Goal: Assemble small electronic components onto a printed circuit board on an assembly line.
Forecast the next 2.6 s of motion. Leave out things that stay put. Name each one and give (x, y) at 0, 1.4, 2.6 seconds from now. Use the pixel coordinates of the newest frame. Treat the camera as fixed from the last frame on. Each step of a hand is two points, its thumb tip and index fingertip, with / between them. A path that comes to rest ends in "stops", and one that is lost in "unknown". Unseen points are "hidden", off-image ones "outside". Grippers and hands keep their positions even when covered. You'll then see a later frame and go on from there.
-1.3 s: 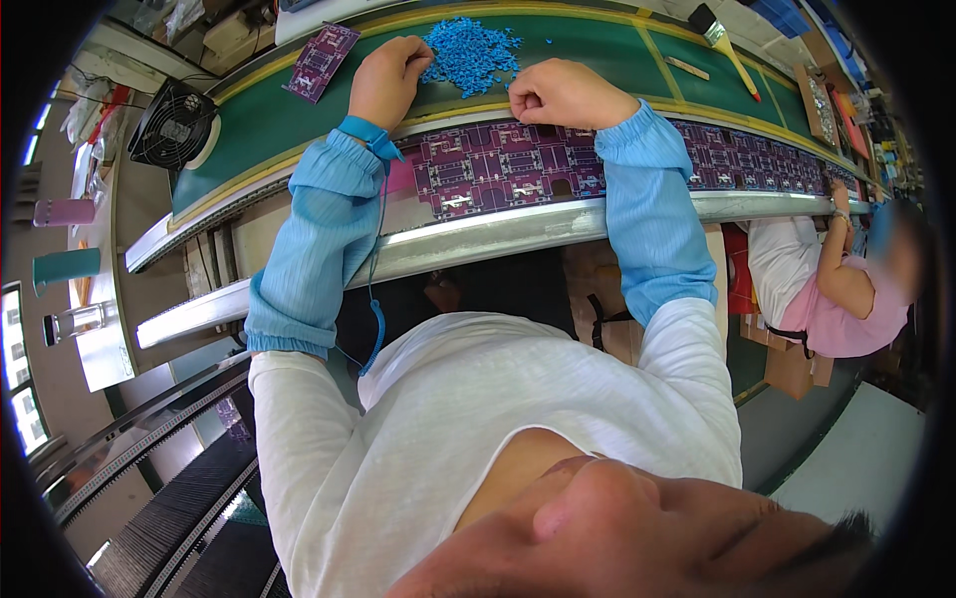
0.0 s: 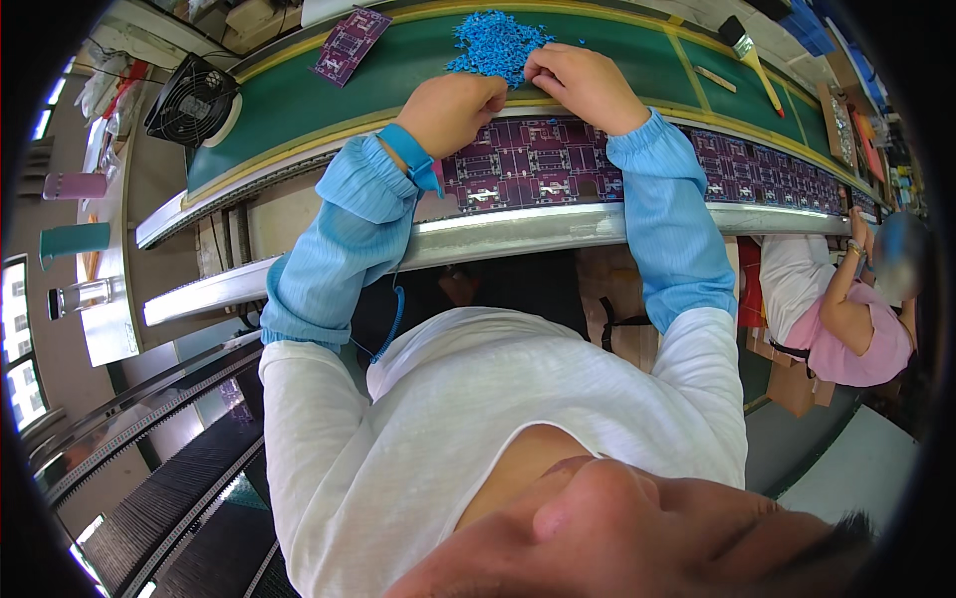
small blue electronic component: (529, 78) hidden (553, 122)
left hand: (483, 118)/(491, 105) (464, 61)/(465, 55) (461, 84)/(459, 74)

